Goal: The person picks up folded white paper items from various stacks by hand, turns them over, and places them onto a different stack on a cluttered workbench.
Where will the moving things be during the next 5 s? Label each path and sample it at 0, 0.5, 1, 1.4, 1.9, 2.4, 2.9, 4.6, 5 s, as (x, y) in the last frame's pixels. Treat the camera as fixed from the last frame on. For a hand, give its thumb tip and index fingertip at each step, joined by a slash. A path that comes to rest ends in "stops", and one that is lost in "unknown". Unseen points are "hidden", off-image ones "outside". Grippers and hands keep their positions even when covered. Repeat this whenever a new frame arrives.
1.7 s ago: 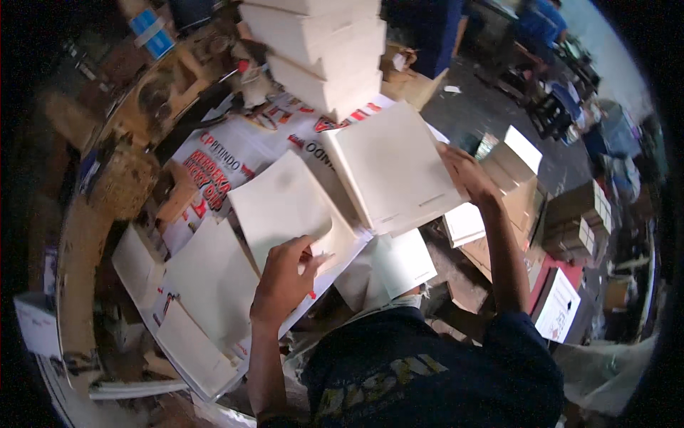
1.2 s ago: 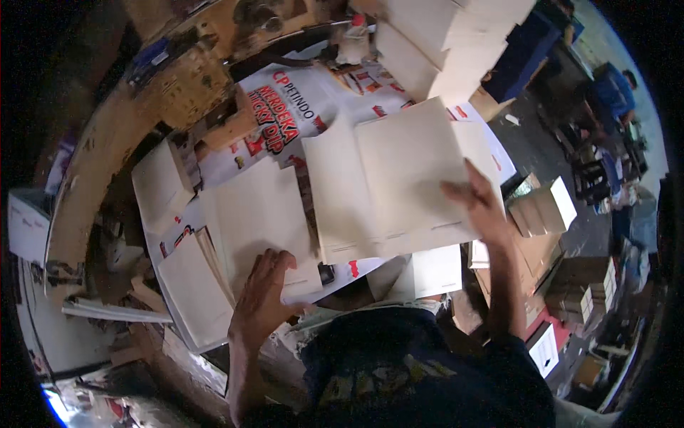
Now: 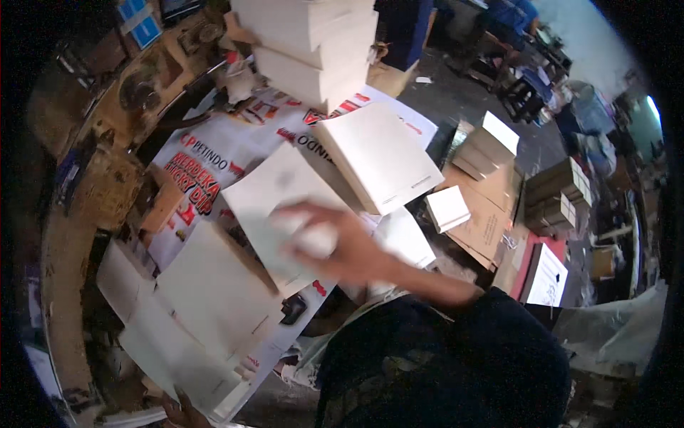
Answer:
bunch of folded white paper sheets: (180, 358) (189, 370) stops
bunch of folded white paper sheets: (379, 153) (387, 156) (400, 160) (300, 211) (232, 271) (221, 271) (509, 126) (305, 195) (231, 281)
left hand: (178, 382)/(161, 378) (215, 314)/(194, 308) (270, 267)/(264, 262) (260, 325)/(247, 313) (191, 378)/(185, 365) (218, 319)/(165, 307) (425, 186)/(416, 173) (205, 342)/(209, 349) (203, 347)/(195, 337)
right hand: (291, 249)/(281, 213) (434, 163)/(440, 149) (451, 173)/(446, 160) (364, 197)/(362, 183) (285, 283)/(275, 248) (322, 250)/(302, 219) (539, 158)/(535, 144) (341, 210)/(339, 176) (254, 320)/(254, 271)

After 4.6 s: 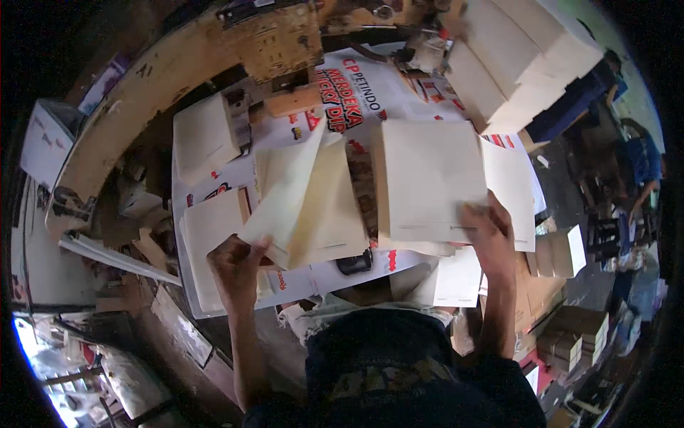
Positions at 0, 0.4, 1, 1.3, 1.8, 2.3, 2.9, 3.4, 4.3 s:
bunch of folded white paper sheets: (433, 180) (319, 202) (208, 251) stops
bunch of folded white paper sheets: hidden hidden (500, 195) (502, 195) (515, 192) (430, 185) (368, 187) (284, 218) (588, 249)
left hand: (263, 236)/(258, 245) (245, 241)/(243, 227) (188, 263)/(174, 256) (390, 228)/(387, 206) (351, 202)/(344, 189) (330, 255)/(321, 234) (210, 236)/(214, 215) (254, 244)/(220, 205) (523, 224)/(517, 215)
right hand: (462, 212)/(471, 185) (328, 248)/(353, 208) (523, 229)/(544, 215) (524, 229)/(540, 218) (546, 224)/(547, 211) (463, 210)/(467, 192) (410, 210)/(423, 177) (356, 242)/(345, 192) (594, 276)/(597, 267)

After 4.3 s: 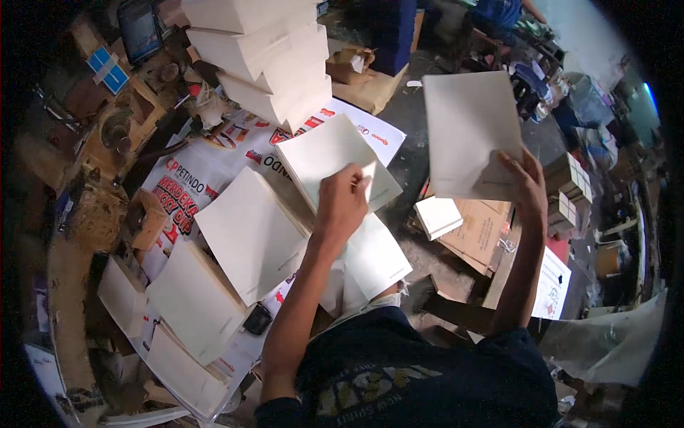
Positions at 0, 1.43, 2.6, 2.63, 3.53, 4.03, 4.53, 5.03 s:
bunch of folded white paper sheets: (473, 136) (273, 223) (167, 352) (167, 355) (182, 375) stops
bunch of folded white paper sheets: hidden hidden (323, 174) (323, 174) (348, 167) (298, 188) (258, 230) (200, 294)
left hand: (371, 181)/(361, 178) (223, 327)/(214, 327) (180, 386)/(172, 376) (178, 389)/(171, 378) (305, 250)/(292, 238) (244, 319)/(213, 299) (198, 336)/(196, 336) (188, 337)/(187, 331)
right hand: (504, 154)/(503, 141) (303, 200)/(300, 194) (210, 346)/(193, 317) (212, 345)/(193, 318) (393, 167)/(399, 156) (347, 194)/(344, 173) (296, 219)/(302, 190) (225, 299)/(211, 269)

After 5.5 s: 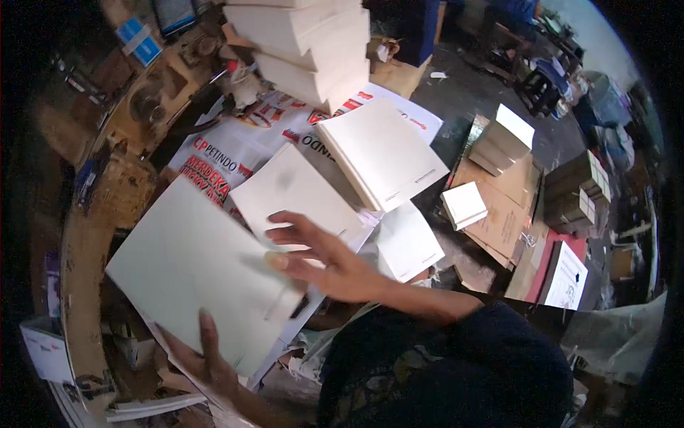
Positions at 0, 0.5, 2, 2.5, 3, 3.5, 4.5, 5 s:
bunch of folded white paper sheets: (201, 276) (502, 108) (306, 196) (296, 201) (195, 329) (211, 357) (204, 360) (204, 360)
bunch of folded white paper sheets: hidden hidden hidden hidden (381, 152) (381, 152) (379, 147) (301, 212)
left hand: (200, 314)/(161, 304) (432, 172)/(422, 154) (281, 305)/(248, 291) (190, 359)/(189, 344) (191, 356)/(171, 349) (194, 370)/(175, 378) (270, 257)/(270, 258) (268, 313)/(254, 305)
right hand: (278, 259)/(277, 220) (532, 149)/(526, 131) (343, 194)/(340, 163) (317, 212)/(317, 177) (240, 326)/(223, 285) (433, 162)/(444, 141) (424, 149)/(428, 135) (344, 201)/(349, 187)

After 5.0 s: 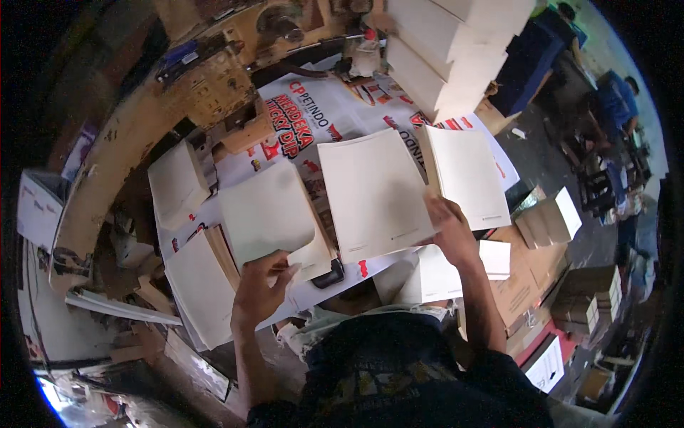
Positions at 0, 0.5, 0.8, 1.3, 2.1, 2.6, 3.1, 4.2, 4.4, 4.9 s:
bunch of folded white paper sheets: (376, 195) (328, 203) (257, 238) (387, 201) (532, 197) (464, 179) (397, 182) (235, 257) (204, 279) (206, 284)
left hand: (304, 271)/(292, 258) (195, 284)/(198, 265) (220, 264)/(205, 247) (379, 233)/(350, 187) (480, 192)/(467, 183) (391, 222)/(380, 228) (315, 279)/(299, 251) (203, 275)/(193, 268) (197, 293)/(185, 291) (326, 234)/(324, 220)
right hand: (423, 205)/(427, 195) (369, 226)/(382, 196) (300, 269)/(296, 227) (455, 215)/(426, 217) (558, 220)/(562, 212) (494, 182)/(492, 174) (429, 189)/(440, 165) (284, 273)/(272, 240) (322, 256)/(318, 241) (499, 211)/(513, 199)

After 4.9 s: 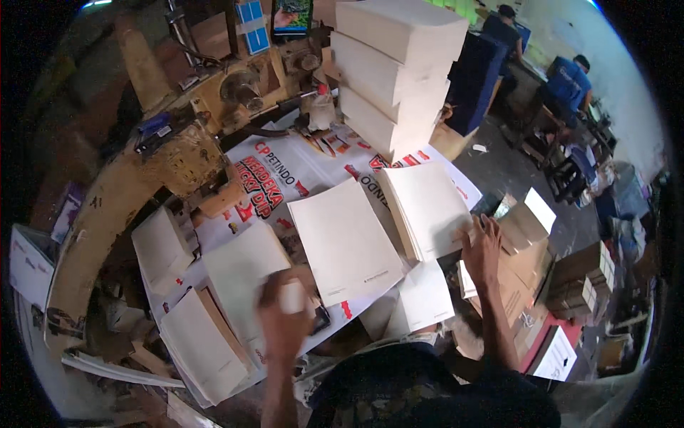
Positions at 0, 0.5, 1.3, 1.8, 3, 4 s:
bunch of folded white paper sheets: (430, 209) (429, 210) (351, 237) (333, 232) (401, 214) (517, 186)
left hand: (304, 285)/(299, 273) (364, 266)/(355, 269) (294, 322)/(275, 309) (212, 340)/(213, 341) (371, 211)/(357, 190) (444, 218)/(434, 221)
right hand: (464, 229)/(475, 214) (464, 221)/(462, 216) (399, 236)/(400, 225) (370, 238)/(371, 216) (468, 239)/(458, 214) (540, 204)/(542, 195)

